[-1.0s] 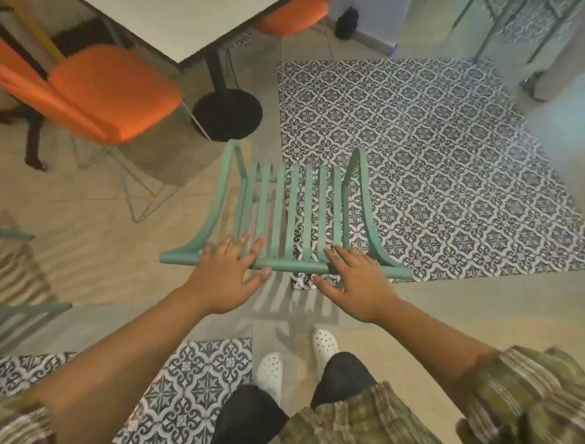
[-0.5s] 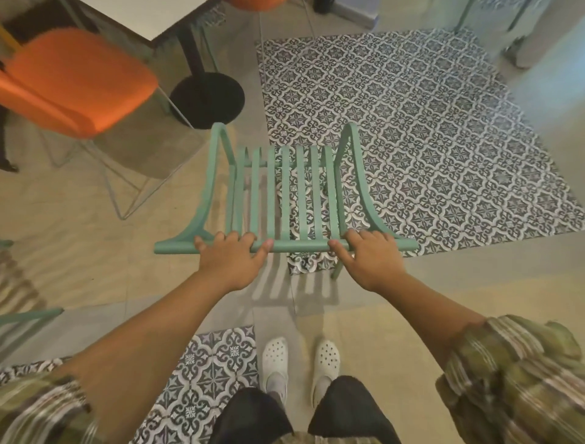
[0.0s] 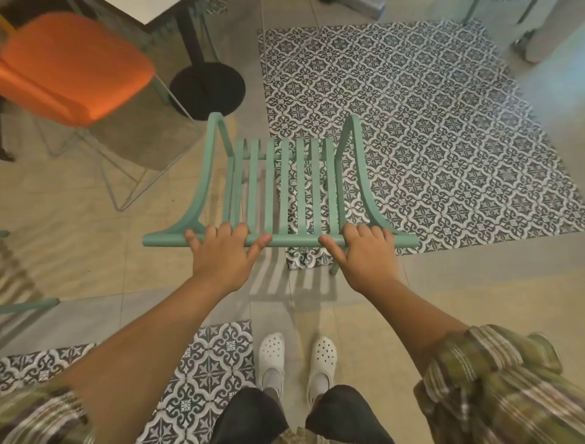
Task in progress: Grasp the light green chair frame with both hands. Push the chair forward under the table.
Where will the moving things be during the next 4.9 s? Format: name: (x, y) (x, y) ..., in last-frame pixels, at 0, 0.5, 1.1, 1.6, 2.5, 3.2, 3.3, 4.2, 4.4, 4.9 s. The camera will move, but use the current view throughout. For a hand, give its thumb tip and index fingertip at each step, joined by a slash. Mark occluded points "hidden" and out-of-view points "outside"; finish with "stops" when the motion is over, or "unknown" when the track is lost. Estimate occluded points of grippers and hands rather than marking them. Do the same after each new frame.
light green slatted armchair: (284, 194) (289, 183) (308, 136) (314, 87) (333, 38) (371, 9) (369, 7) outside outside outside
left hand: (265, 235)/(245, 243) (272, 225)/(246, 231) (296, 163)/(269, 176) (315, 110)/(288, 129) (347, 58)/(323, 82) (377, 32)/(352, 62) (378, 29)/(355, 59) (374, 5)/(357, 32) outside/(345, 28) outside/(313, 19)
right hand: (326, 238)/(348, 244) (331, 225)/(354, 231) (347, 162)/(368, 170) (359, 103)/(373, 116) (384, 48)/(390, 62) (406, 12)/(404, 31) (406, 11)/(405, 27) outside/(386, 0) outside outside

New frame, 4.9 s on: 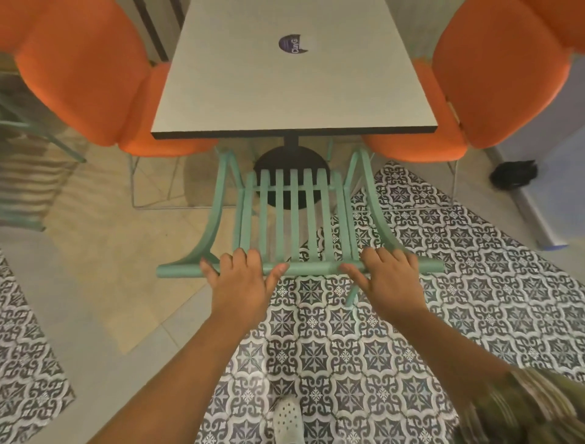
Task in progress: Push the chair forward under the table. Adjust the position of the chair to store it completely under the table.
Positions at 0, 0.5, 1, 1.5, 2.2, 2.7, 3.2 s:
light green slatted armchair: (295, 224) (299, 186) (302, 161) stops
left hand: (281, 262)/(253, 266) (281, 223)/(254, 231) (282, 192)/(255, 206) (281, 188)/(256, 202) (281, 195)/(254, 208) (284, 193)/(254, 206) (287, 193)/(258, 204)
right hand: (346, 263)/(364, 268) (343, 216)/(359, 226) (340, 188)/(351, 201) (340, 183)/(350, 197) (342, 187)/(352, 202) (344, 187)/(353, 201) (349, 182)/(358, 197)

